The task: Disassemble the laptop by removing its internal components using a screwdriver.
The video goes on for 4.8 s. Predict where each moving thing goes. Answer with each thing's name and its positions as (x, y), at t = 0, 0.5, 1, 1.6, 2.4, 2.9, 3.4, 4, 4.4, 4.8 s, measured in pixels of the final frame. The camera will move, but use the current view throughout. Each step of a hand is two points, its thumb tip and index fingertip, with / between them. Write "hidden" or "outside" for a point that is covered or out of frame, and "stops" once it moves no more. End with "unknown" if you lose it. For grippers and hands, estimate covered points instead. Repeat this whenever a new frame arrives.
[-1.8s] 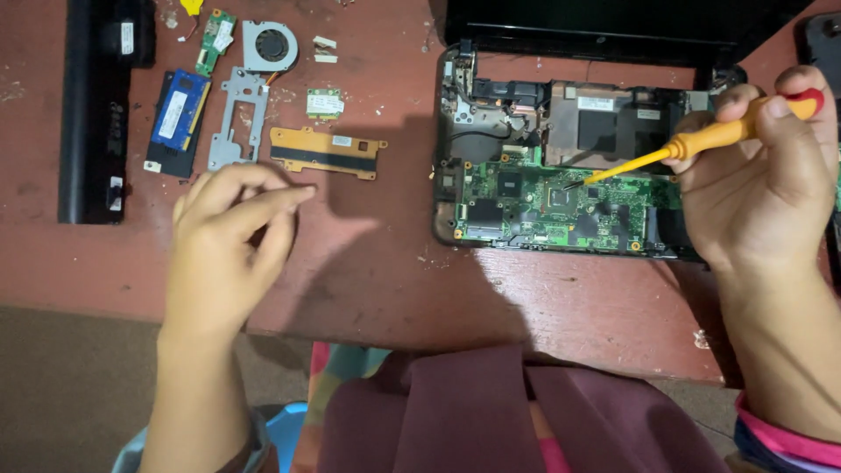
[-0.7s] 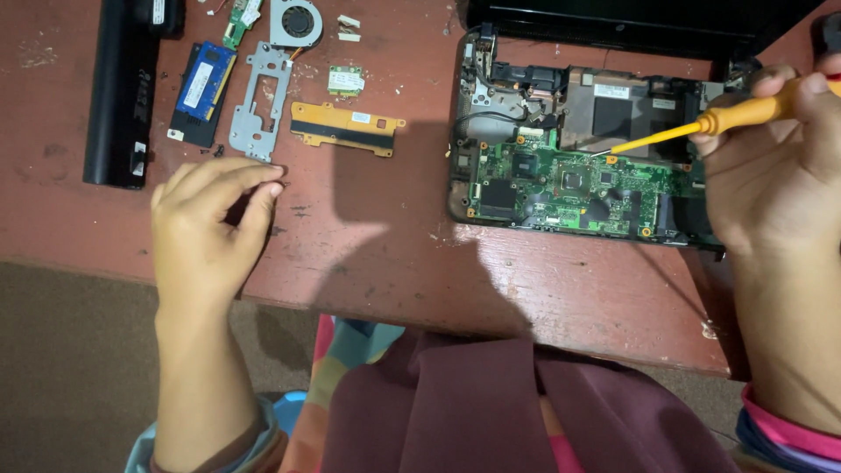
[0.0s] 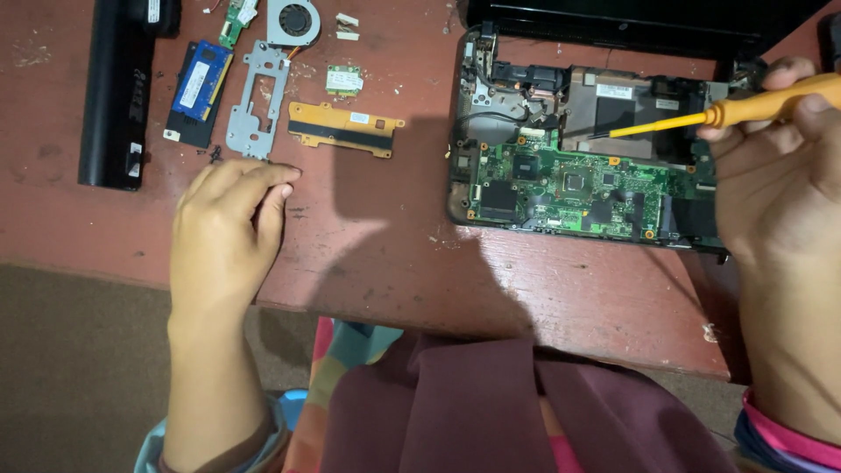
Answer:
yellow screwdriver with red cap: (736, 113) (740, 111) (734, 113) (729, 116) (550, 155) (545, 162) (486, 196) (492, 168) (497, 194) (514, 166)
left hand: (275, 184)/(293, 174) (188, 160)/(191, 156) (199, 163)/(201, 165) (338, 192)/(336, 177) (468, 219)/(464, 198) (468, 218)/(464, 197) (467, 213)/(457, 194) (463, 215)/(461, 191) (464, 222)/(455, 203) (469, 221)/(460, 197)
right hand: (805, 101)/(793, 85) (813, 97)/(804, 89) (807, 101)/(799, 93) (814, 107)/(762, 89) (535, 194)/(578, 110) (511, 204)/(570, 108) (473, 210)/(461, 177) (506, 168)/(463, 142) (488, 237)/(454, 181) (543, 176)/(520, 154)

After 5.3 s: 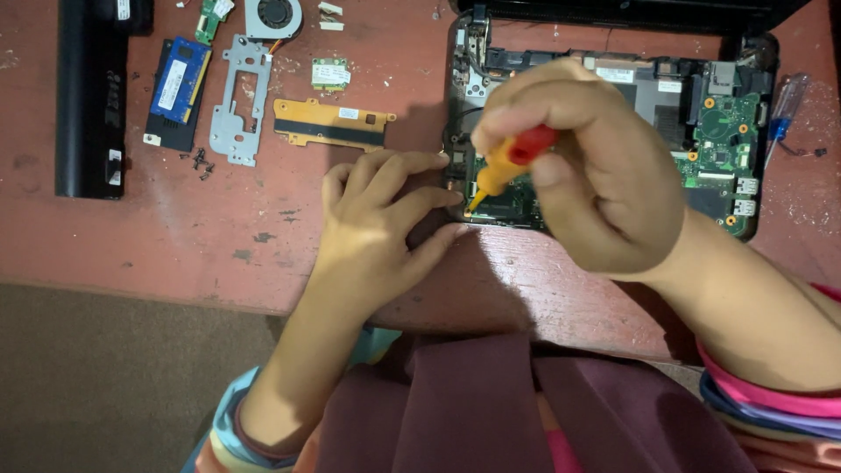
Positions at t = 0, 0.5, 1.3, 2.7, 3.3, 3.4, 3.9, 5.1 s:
yellow screwdriver with red cap: (503, 166) (526, 169) (541, 182) (514, 158) (528, 163) (528, 151) (534, 154) (519, 190)
right hand: (538, 160)/(498, 129) (522, 179)/(574, 132) (537, 179)/(573, 147) (545, 158)/(516, 110) (483, 195)/(508, 93) (488, 187)/(503, 80) (497, 181)/(519, 106) (504, 214)/(507, 181)

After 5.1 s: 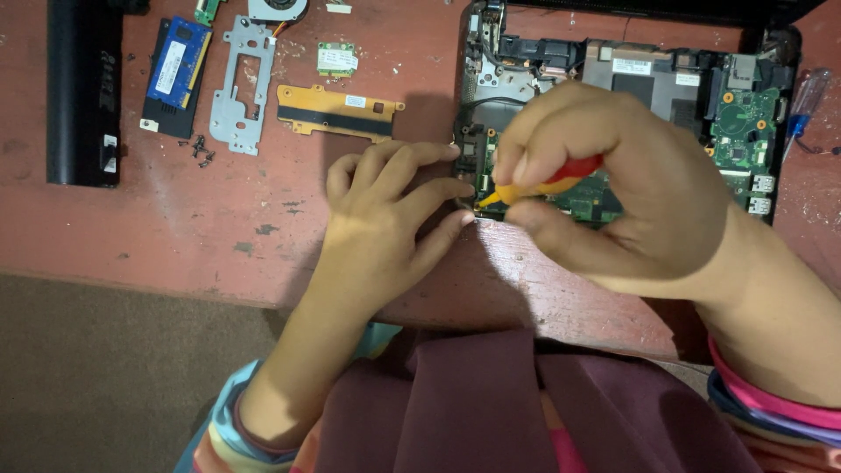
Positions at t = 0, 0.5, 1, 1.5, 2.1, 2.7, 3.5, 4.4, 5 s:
yellow screwdriver with red cap: (536, 183) (530, 177) (530, 183) (531, 153) (522, 159) (550, 142) hidden hidden (823, 211)
left hand: (471, 208)/(465, 190) (470, 208)/(466, 189) (470, 209)/(467, 189) (471, 209)/(467, 190) (470, 210)/(467, 189) (474, 210)/(468, 186) (210, 152)/(200, 140) (499, 218)/(486, 167) (511, 215)/(497, 141)
right hand: (518, 207)/(524, 172) (549, 194)/(528, 157) (564, 185)/(522, 160) (522, 168)/(513, 115) (488, 211)/(537, 69) (515, 171)/(546, 83) unknown

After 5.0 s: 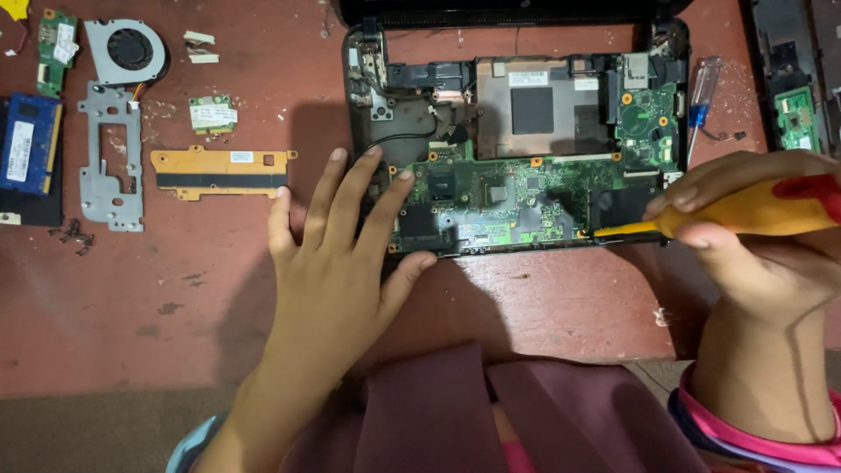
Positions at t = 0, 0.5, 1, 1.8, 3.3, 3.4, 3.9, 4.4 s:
yellow screwdriver with red cap: (723, 217) (720, 245) (710, 254) (725, 238) (689, 270) (720, 265) (727, 236) (704, 259)
right hand: (684, 225)/(688, 211) (658, 255)/(752, 260) (647, 263)/(734, 243) (725, 252)/(790, 230) (820, 318)/(785, 259) (819, 286)/(795, 240) (806, 267)/(772, 212) (828, 279)/(726, 278)

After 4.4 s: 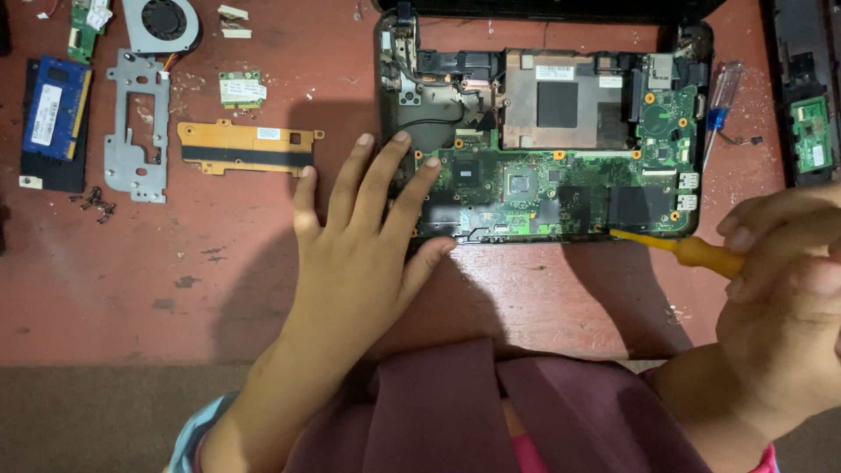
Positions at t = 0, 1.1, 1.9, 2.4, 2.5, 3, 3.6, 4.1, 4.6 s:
yellow screwdriver with red cap: (714, 256) (715, 263) (731, 232) (733, 252) (733, 248) (731, 246) (742, 214) (741, 238) (747, 230)
left hand: (449, 240)/(432, 167) (448, 238)/(431, 166) (450, 238)/(432, 166) (449, 238)/(431, 166) (449, 238)/(432, 165) (453, 235)/(447, 175) (453, 233)/(450, 173) (453, 232)/(455, 180) (453, 232)/(456, 179)
right hand: (836, 276)/(732, 277) outside/(748, 296) outside/(779, 221) (822, 259)/(802, 230) (822, 244)/(804, 235) (831, 248)/(770, 256) (803, 226)/(780, 191) (830, 248)/(769, 214) outside/(794, 227)

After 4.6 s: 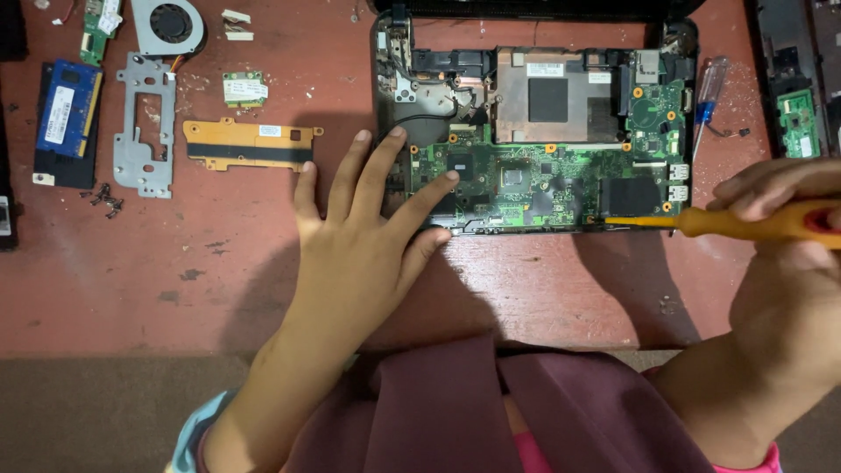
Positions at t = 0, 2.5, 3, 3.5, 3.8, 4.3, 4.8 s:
yellow screwdriver with red cap: (729, 223) hidden hidden outside (726, 63) (703, 64) (699, 57)
left hand: (448, 230)/(449, 179) (43, 190)/(43, 182) (236, 173)/(212, 142) (487, 225)/(440, 103) (484, 221)/(445, 93) (470, 229)/(451, 86) (470, 225)/(454, 83)

